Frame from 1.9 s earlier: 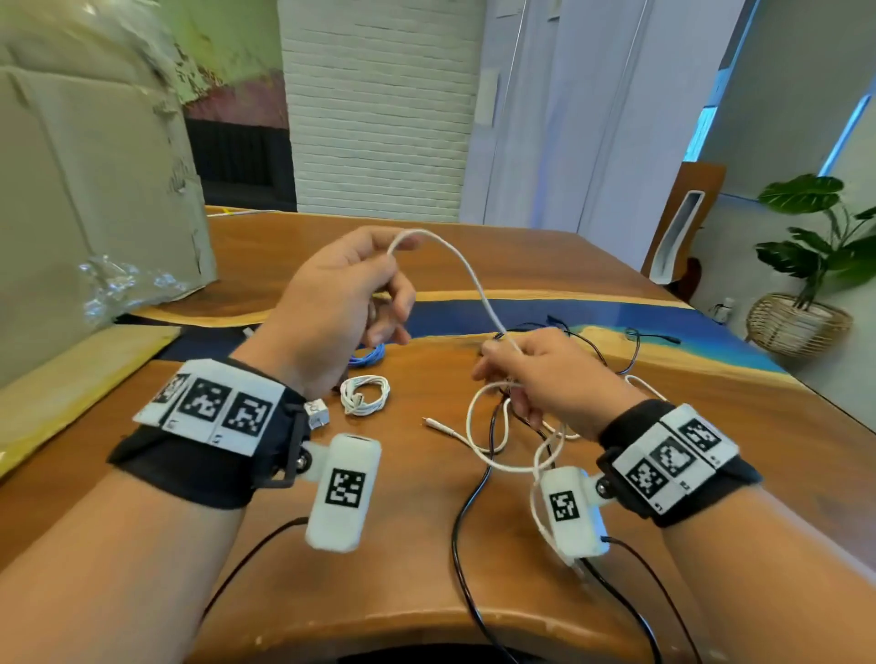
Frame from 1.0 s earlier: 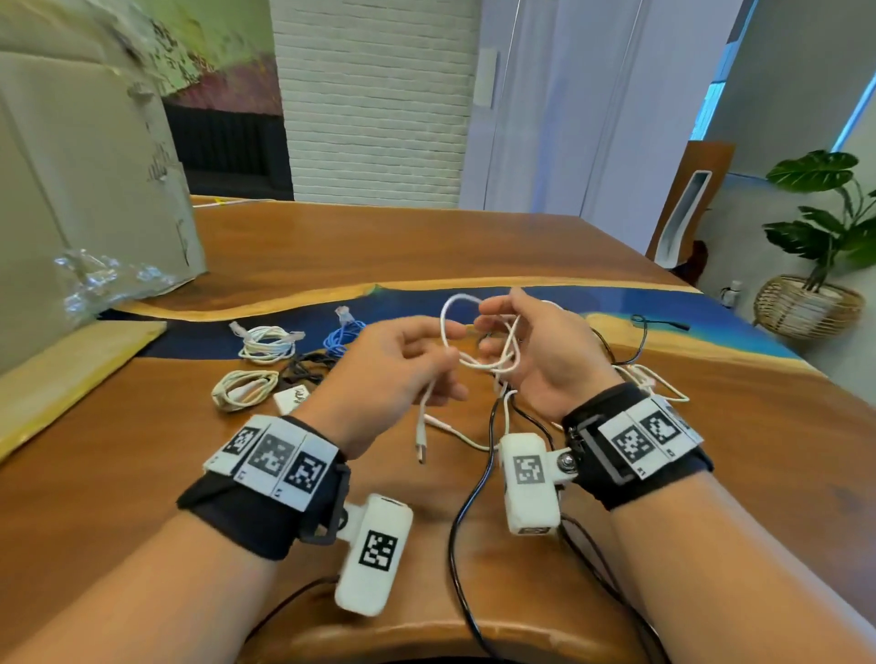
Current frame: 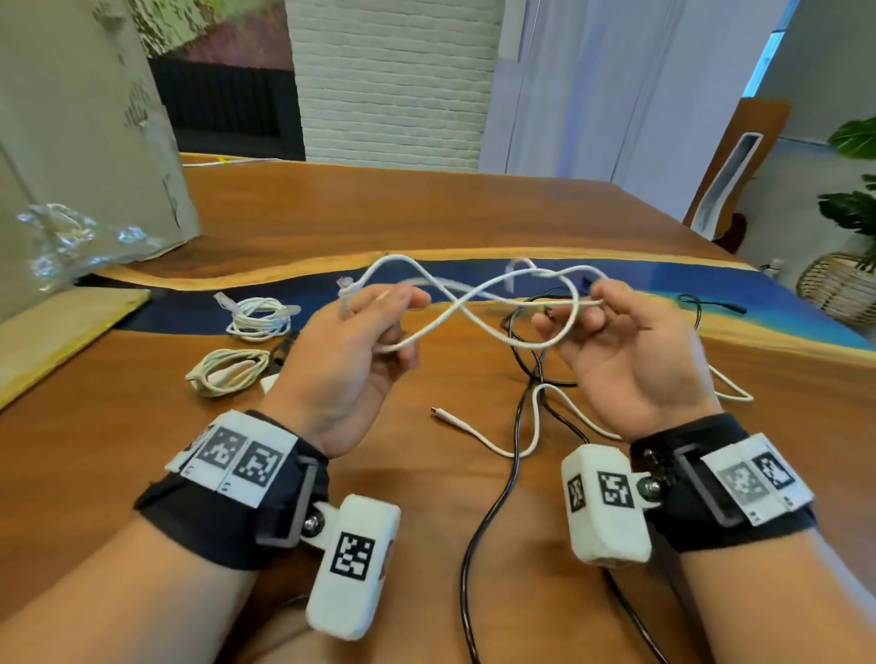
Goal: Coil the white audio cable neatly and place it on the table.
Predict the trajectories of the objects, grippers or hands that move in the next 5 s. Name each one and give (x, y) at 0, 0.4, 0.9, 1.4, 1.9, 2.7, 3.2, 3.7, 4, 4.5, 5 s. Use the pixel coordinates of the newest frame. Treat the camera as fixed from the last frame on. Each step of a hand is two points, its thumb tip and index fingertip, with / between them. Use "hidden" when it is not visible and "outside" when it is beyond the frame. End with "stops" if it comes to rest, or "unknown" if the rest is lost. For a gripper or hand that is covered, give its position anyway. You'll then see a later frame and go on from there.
white USB audio cable: (472, 301) (473, 341) (450, 367) (461, 389) (496, 450) (433, 384) (472, 371) (439, 339) (424, 370) (459, 375) (408, 346)
left hand: (402, 289)/(427, 301) (392, 295)/(422, 307) (429, 341)/(451, 325) (416, 326)/(433, 275) (433, 318)/(429, 379) (393, 287)/(424, 254) (423, 389)/(480, 382) (405, 288)/(456, 277) (400, 292)/(433, 268) (434, 350)/(459, 404) (366, 259)/(390, 277)
right hand: (601, 284)/(598, 295) (590, 285)/(581, 289) (640, 285)/(634, 250) (563, 317)/(527, 293) (504, 344)/(487, 339) (443, 387)/(416, 397) (515, 325)/(514, 362) (468, 355)/(436, 365) (432, 424)/(405, 421) (485, 345)/(473, 362) (425, 424)/(384, 417)

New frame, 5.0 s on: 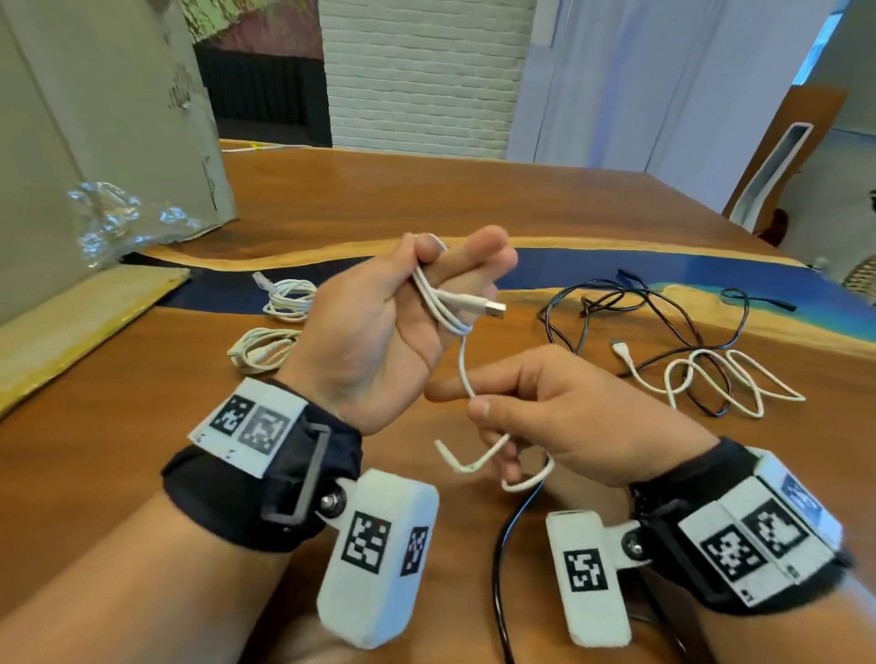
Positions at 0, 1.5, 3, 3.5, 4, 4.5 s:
white USB audio cable: (454, 326) (505, 309) (504, 306) (508, 319) (508, 300) (483, 294)
left hand: (415, 236)/(442, 254) (467, 297)/(460, 345) (480, 275)/(488, 329) (484, 287)/(485, 341) (481, 274)/(495, 324) (436, 244)/(458, 287)
right hand: (468, 407)/(427, 398) (597, 286)/(585, 318) (507, 328)/(490, 316) (479, 360)/(497, 312) (509, 311)/(527, 265) (542, 306)/(528, 300)

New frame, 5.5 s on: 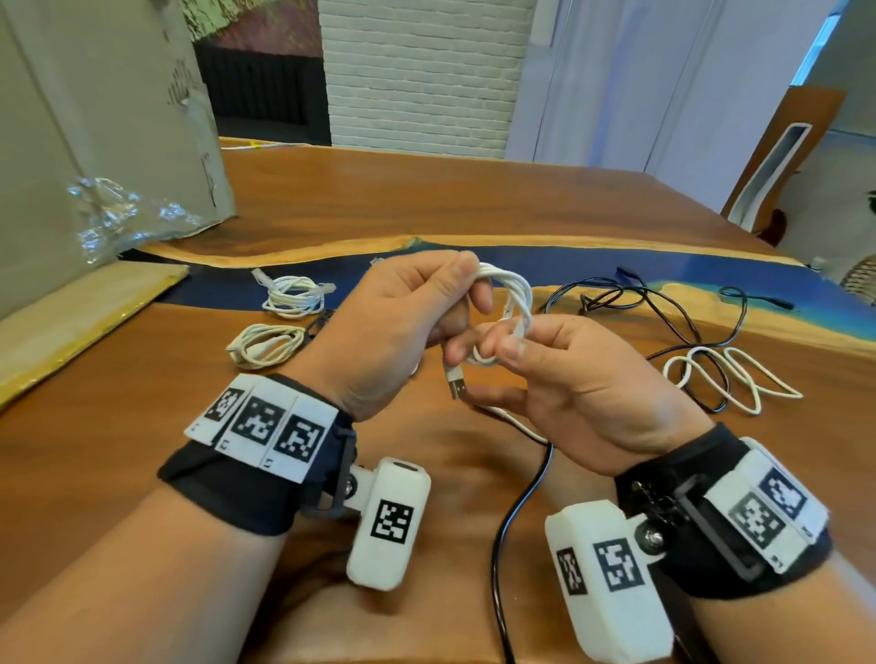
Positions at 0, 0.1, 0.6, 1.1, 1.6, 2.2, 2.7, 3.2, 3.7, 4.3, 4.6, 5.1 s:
white USB audio cable: (498, 309) (493, 308) (500, 313) (515, 295) (474, 262) (515, 264) (502, 273) (497, 284) (498, 297) (498, 289) (514, 280) (497, 303)
left hand: (465, 256)/(485, 312) (455, 255)/(479, 306) (464, 263)/(484, 314) (483, 271)/(497, 324) (422, 227)/(451, 270) (465, 257)/(493, 289) (462, 270)/(487, 272) (473, 294)/(454, 290) (486, 290)/(477, 306) (454, 286)/(455, 278) (467, 296)/(501, 288) (468, 281)/(498, 265)
right hand: (492, 344)/(480, 355) (493, 345)/(474, 350) (508, 320)/(495, 285) (512, 313)/(523, 292) (559, 287)/(544, 284) (519, 311)/(501, 281) (507, 291)/(537, 235) (507, 287)/(533, 232) (490, 312)/(508, 252) (505, 305)/(501, 241) (535, 291)/(528, 237) (509, 315)/(507, 267)

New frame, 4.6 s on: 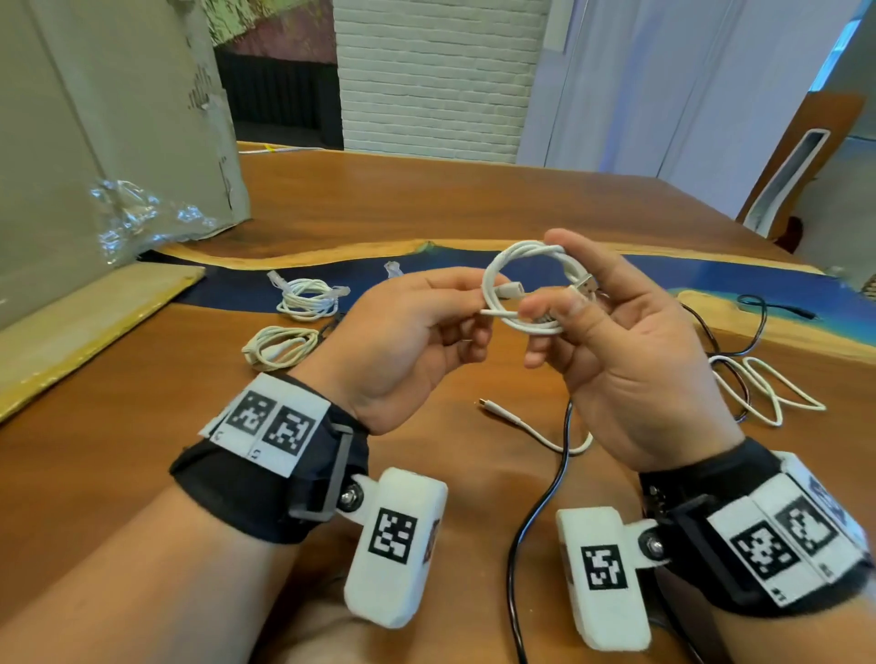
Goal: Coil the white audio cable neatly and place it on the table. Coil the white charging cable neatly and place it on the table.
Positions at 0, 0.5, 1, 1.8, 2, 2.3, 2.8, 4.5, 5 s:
white USB audio cable: (534, 286) (515, 309) (526, 343) (514, 336) (530, 346) (520, 368) (459, 258) (374, 281) (374, 281)
left hand: (485, 301)/(520, 294) (487, 286)/(517, 270) (518, 316)/(511, 302) (501, 291)/(519, 273) (523, 316)/(534, 284) (519, 332)/(533, 307) (450, 236)/(459, 232) (330, 238)/(323, 245) (331, 278)/(310, 279)
right hand: (556, 298)/(549, 242) (528, 321)/(526, 273) (541, 310)/(527, 296) (512, 356)/(510, 296) (546, 307)/(532, 292) (547, 298)/(536, 303) (567, 298)/(547, 288) (584, 301)/(565, 286) (579, 304)/(560, 290)

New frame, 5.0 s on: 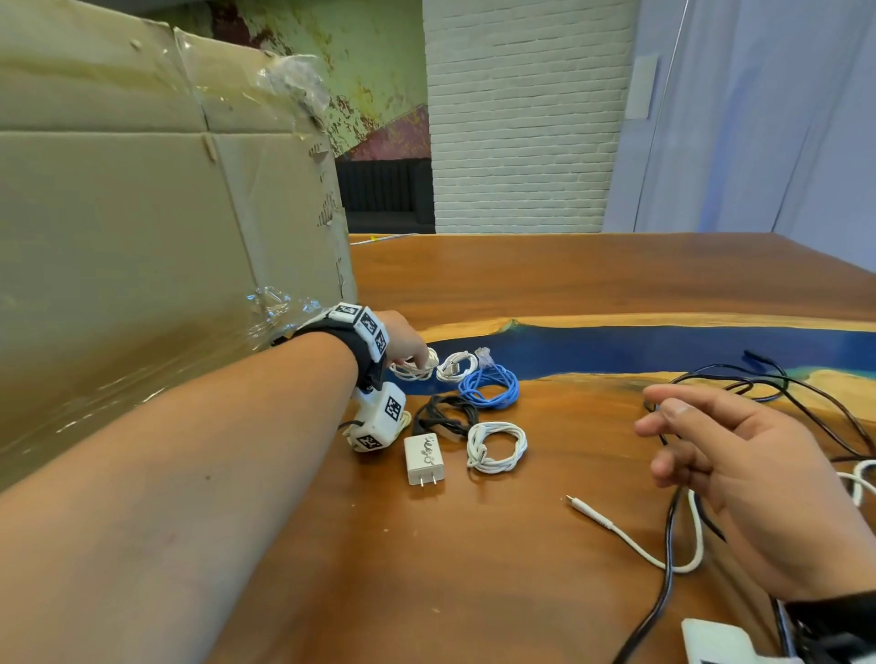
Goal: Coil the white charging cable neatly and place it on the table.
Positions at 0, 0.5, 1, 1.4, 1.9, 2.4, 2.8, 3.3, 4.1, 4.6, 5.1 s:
white charging cable: (691, 548) (691, 548) outside (701, 436) (646, 448) (843, 350) (663, 460) (768, 385) (635, 457) (616, 401) (610, 442)
left hand: (422, 364)/(404, 365) (651, 511)/(647, 494) (650, 386)/(653, 402) (586, 370)/(629, 383) (562, 368)/(606, 371) (659, 424)/(670, 433) (678, 420)/(676, 403) (564, 374)/(550, 415) (626, 499)/(665, 494) (581, 410)/(596, 399) (611, 411)/(656, 406)
right hand: (669, 405)/(647, 389) (734, 384)/(713, 374) (667, 467)/(645, 405) (696, 426)/(682, 427) (693, 511)/(669, 486) outside (667, 458)/(654, 437) outside/(875, 338) (654, 418)/(657, 445) (648, 434)/(613, 422) (610, 483)/(641, 540)

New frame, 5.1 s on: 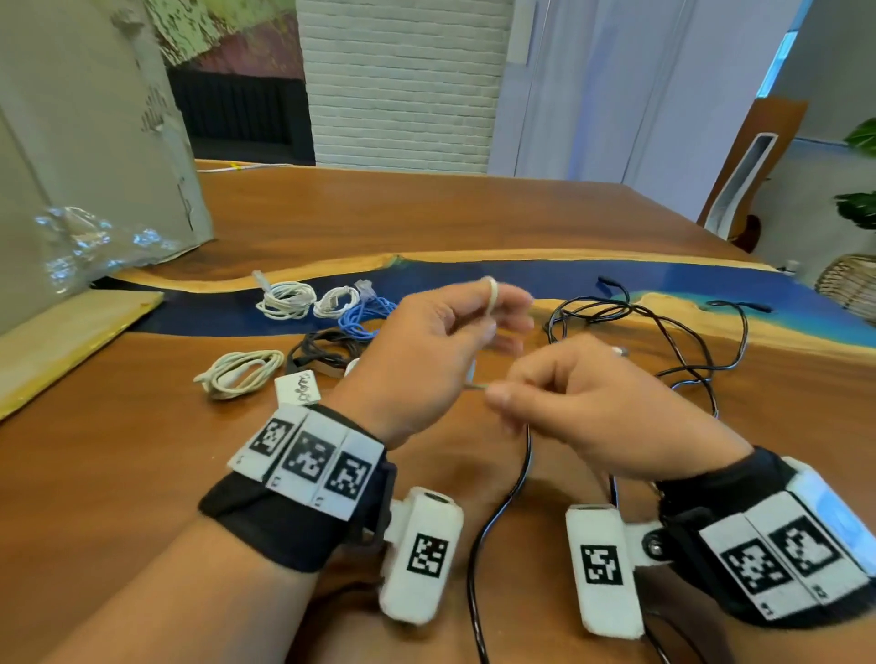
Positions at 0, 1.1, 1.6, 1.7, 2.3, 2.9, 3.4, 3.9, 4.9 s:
white charging cable: (482, 349) (503, 365) (508, 350) (505, 342) (458, 318) (485, 341) (525, 347) (462, 338) (506, 372)
left hand: (485, 324)/(525, 315) (506, 342)/(529, 376) (494, 301)/(535, 343) (481, 280)/(536, 305) (445, 251)/(478, 249) (493, 316)/(520, 313) (511, 313)/(510, 385) (460, 270)/(506, 266) (519, 319)/(491, 383)
right hand: (483, 389)/(509, 438) (513, 363)/(527, 404) (552, 317)/(517, 322) (553, 311)/(516, 310) (475, 368)/(468, 412) (476, 391)/(477, 423) (590, 312)/(553, 298) (498, 343)/(480, 371) (537, 352)/(504, 370)

